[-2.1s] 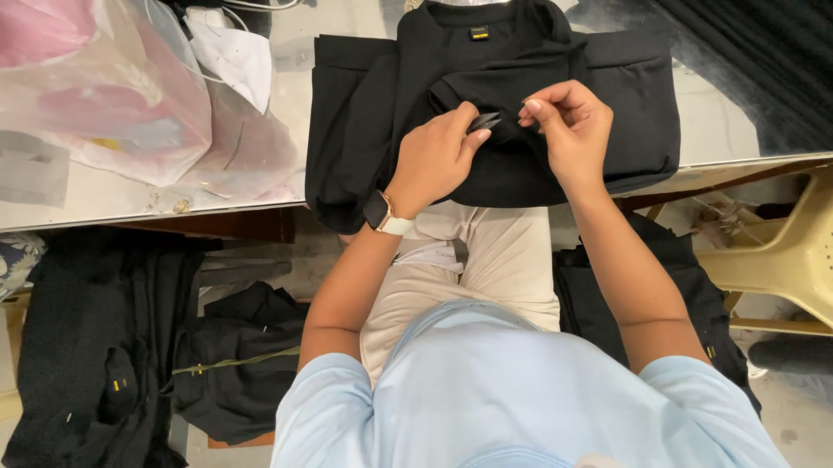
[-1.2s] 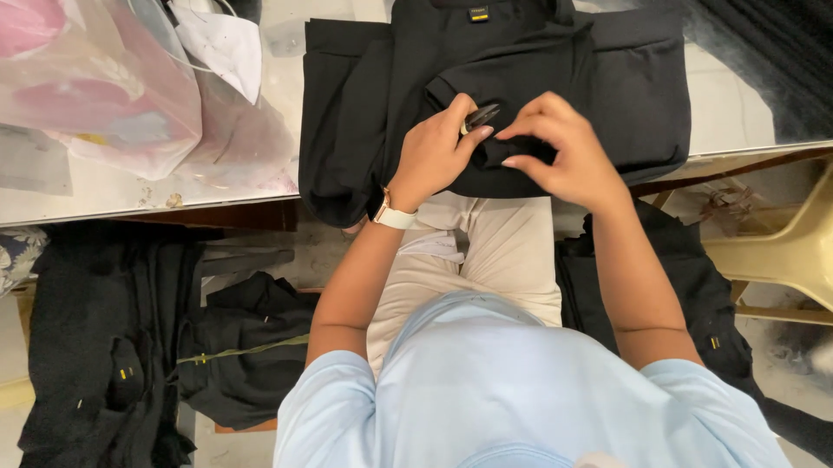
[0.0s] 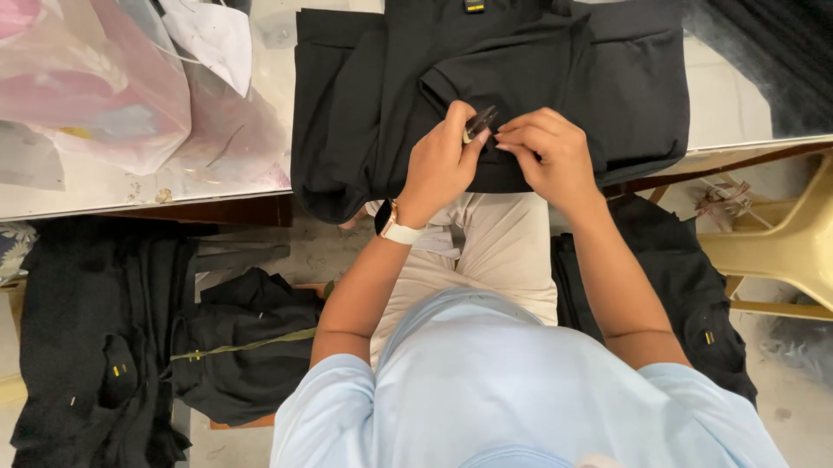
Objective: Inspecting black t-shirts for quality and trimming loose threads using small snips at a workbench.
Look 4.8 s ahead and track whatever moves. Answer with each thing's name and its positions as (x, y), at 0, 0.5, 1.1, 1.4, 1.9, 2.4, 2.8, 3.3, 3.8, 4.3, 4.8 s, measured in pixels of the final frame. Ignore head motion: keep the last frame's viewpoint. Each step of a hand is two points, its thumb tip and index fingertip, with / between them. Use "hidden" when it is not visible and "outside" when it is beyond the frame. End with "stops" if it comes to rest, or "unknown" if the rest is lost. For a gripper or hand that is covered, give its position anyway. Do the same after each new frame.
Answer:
black t-shirt: (492, 91) (494, 90) (493, 90) (494, 95) (494, 97) (497, 91) (503, 85) (490, 78) (480, 77) (488, 66) (481, 66)
small thread snips: (479, 124) (491, 133) (440, 83) (464, 115) (440, 127) (477, 163) (249, 103) (332, 19) (327, 75) outside outside
left hand: (486, 135)/(474, 126) (499, 144)/(483, 137) (437, 114)/(432, 88) (486, 123)/(481, 115) (454, 115)/(458, 79) (476, 167)/(498, 142) (278, 77)/(290, 85) (356, 34)/(382, 9) (338, 91)/(354, 94) outside outside
right hand: (502, 138)/(497, 141) (548, 101)/(543, 111) (544, 172)/(547, 150) (634, 138)/(624, 147) (639, 140)/(633, 137) (652, 169)/(625, 147) (678, 33)/(706, 16) outside (499, 13)/outside (391, 15)/outside (354, 80)/outside

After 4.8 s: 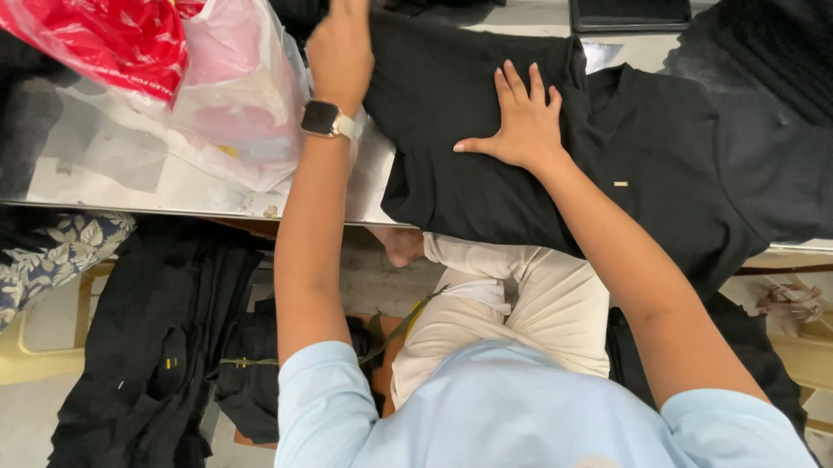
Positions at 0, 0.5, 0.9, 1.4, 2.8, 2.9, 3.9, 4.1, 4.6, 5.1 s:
black t-shirt: (573, 149) (598, 175) (602, 165) (574, 166) (583, 168) (583, 170) (578, 171) stops
small thread snips: (408, 64) (513, 103) (501, 67) hidden (530, 236) (500, 228) (514, 208) (519, 215) (507, 201) (506, 203)
left hand: (353, 28)/(364, 13) (525, 106)/(537, 101) (511, 71)/(510, 53) (500, 83)/(499, 54) (541, 218)/(544, 219) (525, 216)/(530, 220) (517, 216)/(510, 202) (518, 223)/(515, 208) (506, 205)/(501, 203) (505, 208)/(501, 204)

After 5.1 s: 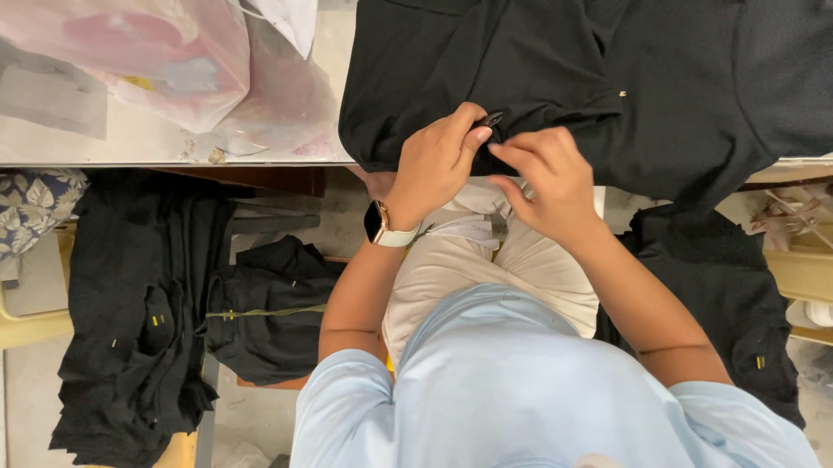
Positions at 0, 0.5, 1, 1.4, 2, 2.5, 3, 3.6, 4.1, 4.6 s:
small thread snips: (488, 122) (498, 139) (507, 139) (479, 132) (456, 139) (452, 135) (446, 134) (437, 143) (440, 150) (452, 158)
left hand: (487, 129)/(482, 125) (499, 147)/(493, 133) (505, 147)/(497, 135) (498, 145)/(479, 133) (490, 140)/(473, 138) (480, 117)/(484, 128) (469, 127)/(472, 116) (450, 135)/(448, 97) (454, 144)/(453, 104) (469, 169)/(451, 132)
right hand: (495, 171)/(502, 160) (522, 132)/(521, 138) (529, 131)/(526, 137) (510, 152)/(543, 117) (521, 159)/(551, 115) (520, 166)/(566, 107) (551, 140)/(565, 92) (529, 149)/(535, 135) (556, 139)/(550, 141) (605, 155)/(603, 160)

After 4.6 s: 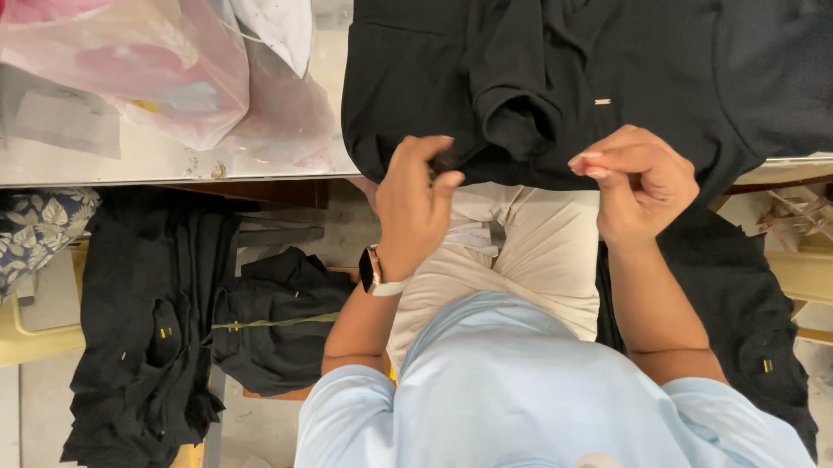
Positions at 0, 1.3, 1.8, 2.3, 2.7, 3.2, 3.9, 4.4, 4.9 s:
black t-shirt: (568, 83) (570, 74) (523, 91) (601, 49) (567, 66) (559, 78) (554, 79) (550, 82) (549, 84)
small thread snips: (442, 165) (366, 96) (119, 118) outside (438, 170) (461, 199) (465, 158) (431, 139) (423, 143)
left hand: (458, 175)/(441, 140) (392, 94)/(364, 104) (155, 85)/(107, 55) outside (464, 169)/(448, 145) (439, 198)/(456, 173) (486, 190)/(458, 152) (445, 137)/(433, 134) (440, 137)/(435, 130)
right hand: (588, 158)/(588, 163) (693, 183)/(699, 195) unknown

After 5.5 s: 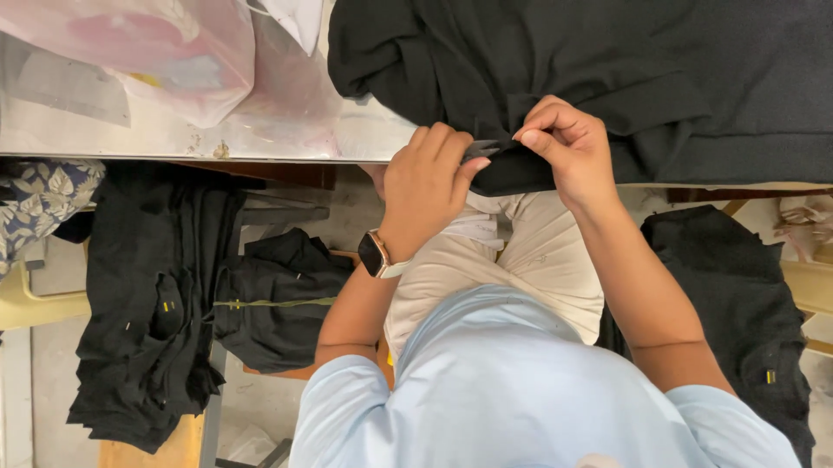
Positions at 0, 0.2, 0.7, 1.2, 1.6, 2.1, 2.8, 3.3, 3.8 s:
black t-shirt: (583, 75) (583, 74) (598, 76) (586, 77) (576, 79) (572, 78) (569, 85) (568, 91) (589, 88)
small thread snips: (483, 148) (496, 145) (515, 88) (294, 157) (332, 126) (348, 91) (332, 82) (337, 91) (310, 80)
left hand: (486, 161)/(467, 145) (500, 162)/(479, 139) (547, 133)/(508, 66) (330, 132)/(320, 144) (362, 122)/(353, 124) (376, 86)/(365, 88) (361, 71)/(356, 76) (358, 72)/(356, 76) (331, 61)/(329, 59)
right hand: (518, 132)/(519, 138) (511, 137)/(512, 140) (551, 211)/(545, 211) (823, 151)/(828, 138) (677, 195)/(720, 165) (805, 105)/(827, 102) outside (770, 166)/(777, 173) unknown

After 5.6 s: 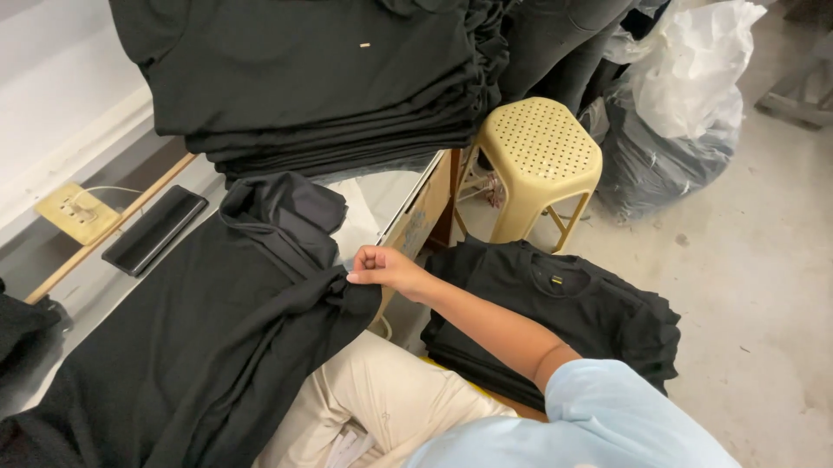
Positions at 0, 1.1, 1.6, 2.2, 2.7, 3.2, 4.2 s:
black t-shirt: (195, 344) (209, 345) (214, 344) (207, 387) (215, 387) (222, 371) (207, 431)
small thread snips: hidden hidden hidden outside outside outside (314, 434)
right hand: (348, 280)/(350, 271) (381, 279)/(356, 255) (390, 248)/(374, 251) (363, 276)/(355, 219) (351, 297)/(344, 242) (386, 338)/(387, 312) unknown

